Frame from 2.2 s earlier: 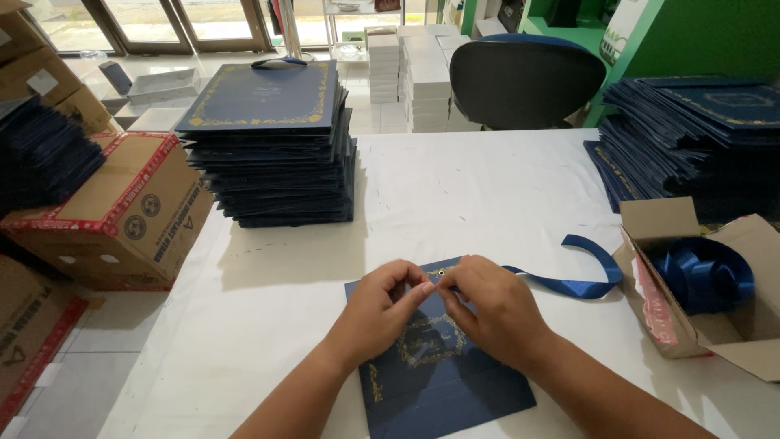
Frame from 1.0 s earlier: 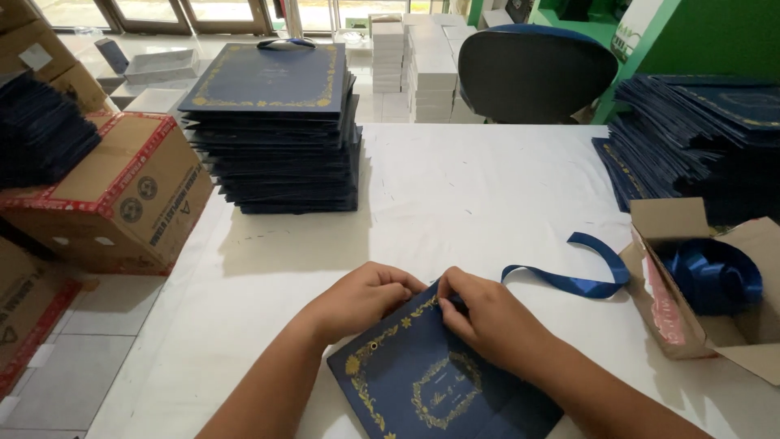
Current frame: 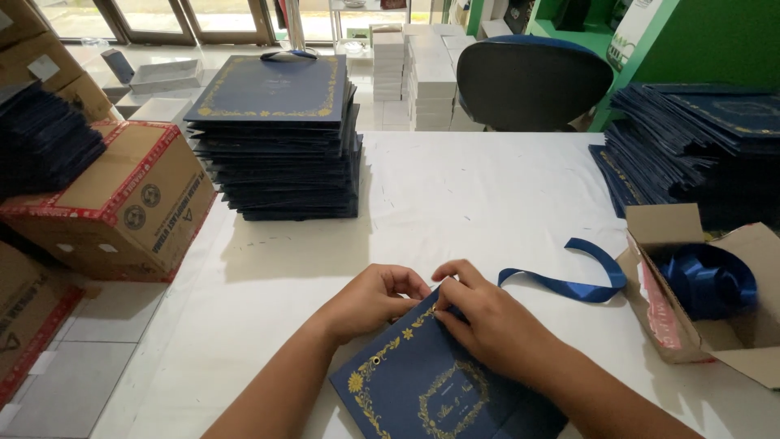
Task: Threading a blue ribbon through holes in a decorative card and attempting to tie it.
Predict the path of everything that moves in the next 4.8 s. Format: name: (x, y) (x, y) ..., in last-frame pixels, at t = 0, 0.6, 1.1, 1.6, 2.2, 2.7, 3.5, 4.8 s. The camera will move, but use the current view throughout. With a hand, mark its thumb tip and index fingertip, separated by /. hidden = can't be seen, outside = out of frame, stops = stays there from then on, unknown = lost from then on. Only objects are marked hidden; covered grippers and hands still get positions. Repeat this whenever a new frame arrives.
navy paper bag with gold floral print: (452, 395) (448, 399) (434, 402) (434, 402) (435, 398) (436, 401) (435, 401) (491, 362)
blue satin ribbon strip: (570, 288) (563, 287) (481, 325) (453, 271) (442, 259) (430, 268) (359, 279) (481, 268)
left hand: (426, 304)/(430, 303) (407, 278)/(401, 248) (390, 253)/(391, 246) (448, 307)/(445, 309) (418, 259)/(420, 222) (430, 268)/(419, 303) (276, 204)/(313, 193) (445, 283)/(438, 284)
right hand: (439, 313)/(447, 314) (434, 324)/(452, 306) (493, 331)/(486, 308) (452, 292)/(433, 266) (445, 297)/(433, 287) (438, 299)/(435, 320) (410, 345)/(407, 311) (446, 286)/(445, 258)

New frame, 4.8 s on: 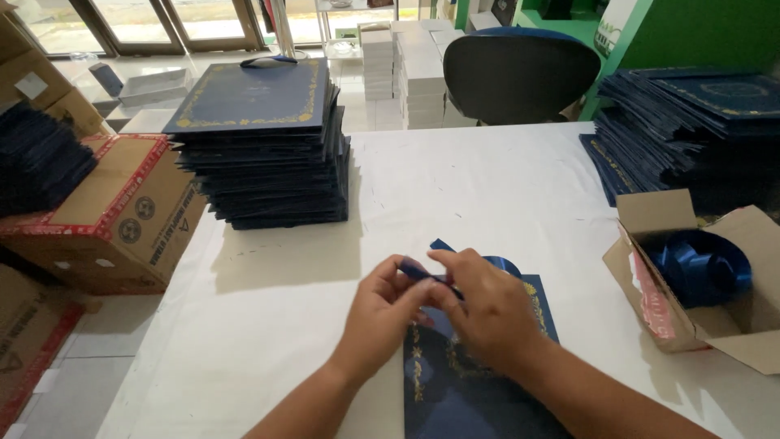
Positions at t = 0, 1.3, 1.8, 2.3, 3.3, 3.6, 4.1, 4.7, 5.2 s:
blue satin ribbon strip: (469, 265) (493, 265) (490, 258) (496, 268) (488, 267) (488, 265) (466, 283) (457, 262) (459, 272)
left hand: (434, 282)/(427, 282) (427, 281)/(429, 280) (426, 285)/(431, 283) (431, 288)/(433, 285) (427, 287)/(428, 290) (429, 299)/(434, 299) (424, 284)/(426, 278) (428, 284)/(429, 298) (430, 296)/(431, 271)
right hand: (434, 285)/(432, 256) (441, 283)/(438, 281) (439, 284)/(434, 285) (441, 289)/(438, 288) (435, 297)/(431, 300) (435, 292)/(432, 283) (439, 284)/(436, 286) (433, 290)/(437, 289) (483, 270)/(485, 271)

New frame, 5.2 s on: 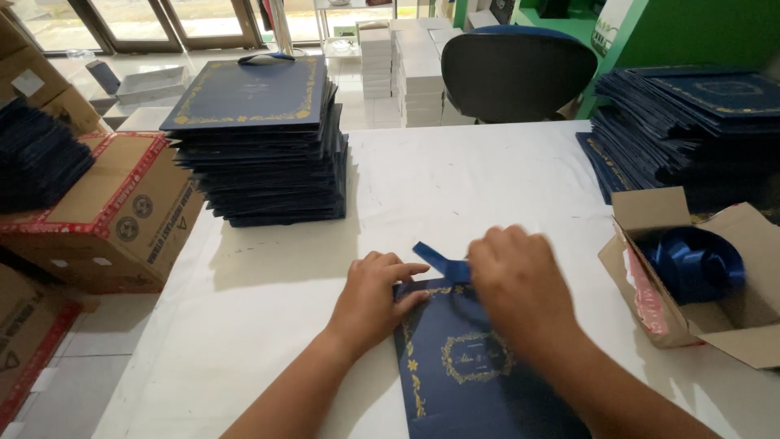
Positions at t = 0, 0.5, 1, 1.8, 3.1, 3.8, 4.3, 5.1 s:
navy paper bag with gold floral print: (479, 359) (480, 353) (483, 355) (485, 362) (480, 375) (466, 387) (473, 388) (452, 399)
blue satin ribbon strip: (453, 268) (451, 253) (447, 257) (450, 258) (450, 263) (430, 306) (439, 319) (434, 323)
left hand: (426, 292)/(426, 267) (416, 296)/(418, 298) (417, 295)/(420, 299) (406, 290)/(412, 306) (407, 321)/(423, 301) (347, 245)/(334, 216) (388, 298)/(375, 310) (400, 271)/(382, 289)
right hand: (478, 266)/(479, 267) (433, 305)/(437, 309) (429, 306)/(437, 312) (426, 312)/(423, 315) (419, 325)/(422, 322) (479, 240)/(463, 227) (441, 304)/(443, 287) (454, 252)/(463, 264)

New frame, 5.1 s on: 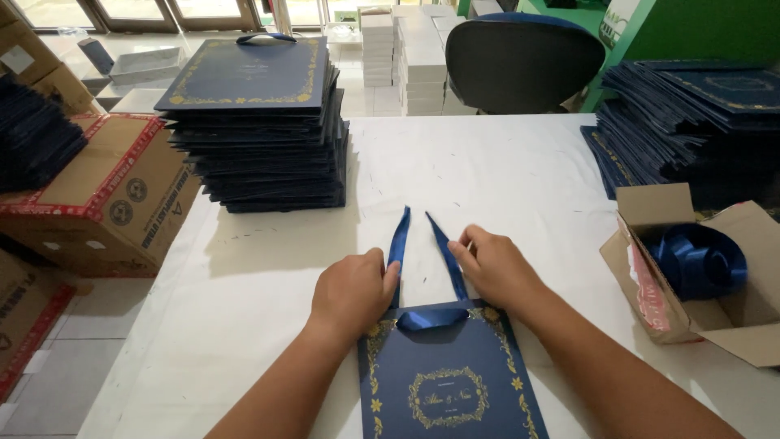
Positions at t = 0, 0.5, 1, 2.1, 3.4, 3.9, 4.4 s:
blue satin ribbon strip: (431, 317) (446, 306) (450, 321) (433, 322) stops
left hand: (397, 263)/(378, 281) (456, 316)/(446, 312) (448, 318)/(455, 313) (397, 237)/(392, 237) (398, 276)/(393, 273) (400, 231)/(402, 232) (382, 214)/(390, 211)
right hand: (453, 245)/(461, 257) (456, 251)/(462, 273) (451, 265)/(456, 272) (445, 250)/(450, 255) (435, 270)/(442, 277) (430, 266)/(437, 250) (430, 250)/(433, 234)

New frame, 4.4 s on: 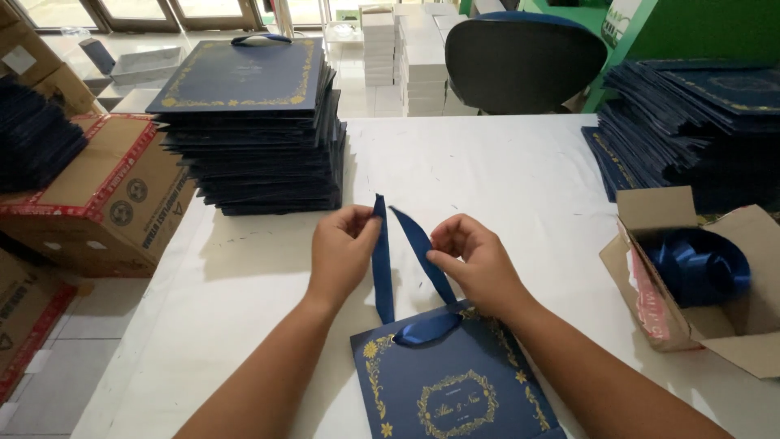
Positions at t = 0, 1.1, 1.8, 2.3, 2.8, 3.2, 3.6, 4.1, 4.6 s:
blue satin ribbon strip: (425, 326) (431, 315) (432, 306) (431, 309) (424, 308) (419, 303) (416, 307) (411, 296) (407, 291)
left hand: (378, 219)/(386, 216) (426, 241)/(432, 242) (422, 246)/(432, 241) (430, 261)/(436, 253) (409, 235)/(418, 235) (395, 218)/(409, 214) (408, 227)/(416, 226) (394, 214)/(405, 209) (385, 210)/(395, 205)
right hand: (427, 255)/(431, 239) (429, 247)/(440, 254) (428, 246)/(428, 251) (419, 259)/(423, 264) (406, 272)/(410, 274) (414, 281)/(415, 285) (407, 290)/(410, 286) (413, 285)/(412, 266) (407, 274)/(410, 272)

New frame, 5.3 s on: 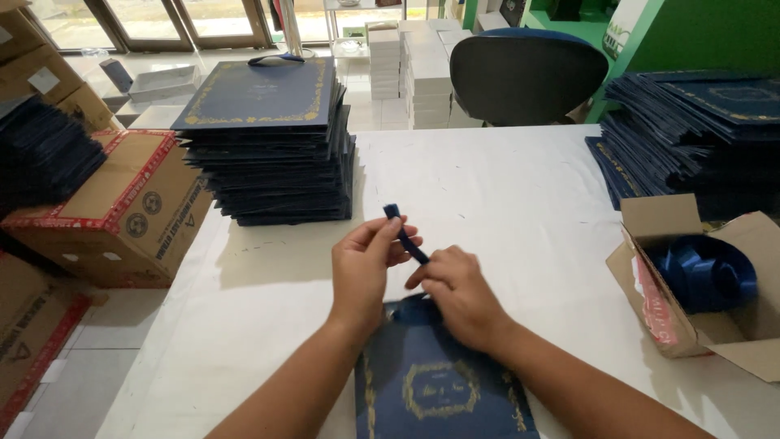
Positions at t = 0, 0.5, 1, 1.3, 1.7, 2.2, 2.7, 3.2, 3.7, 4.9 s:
navy paper bag with gold floral print: (441, 385) (449, 349) (428, 366) stops
blue satin ribbon strip: (414, 259) (442, 261) (434, 269) (433, 272) (415, 270) (427, 269) (430, 272) (434, 279) (437, 271) (425, 276)
left hand: (398, 221)/(405, 220) (422, 248)/(422, 221) (422, 266)/(425, 223) (413, 283)/(422, 231) (409, 277)/(416, 216) (421, 266)/(433, 206) (424, 259)/(427, 199) (432, 265)/(444, 209) (427, 251)/(418, 210) (424, 244)/(431, 249)
right hand: (422, 276)/(409, 289) (441, 258)/(433, 253) (424, 262)/(432, 270) (417, 272)/(418, 267) (419, 279)/(422, 282) (437, 267)/(440, 282) (436, 266)/(435, 282) (431, 266)/(428, 244) (440, 256)/(442, 256) (435, 269)/(436, 250)

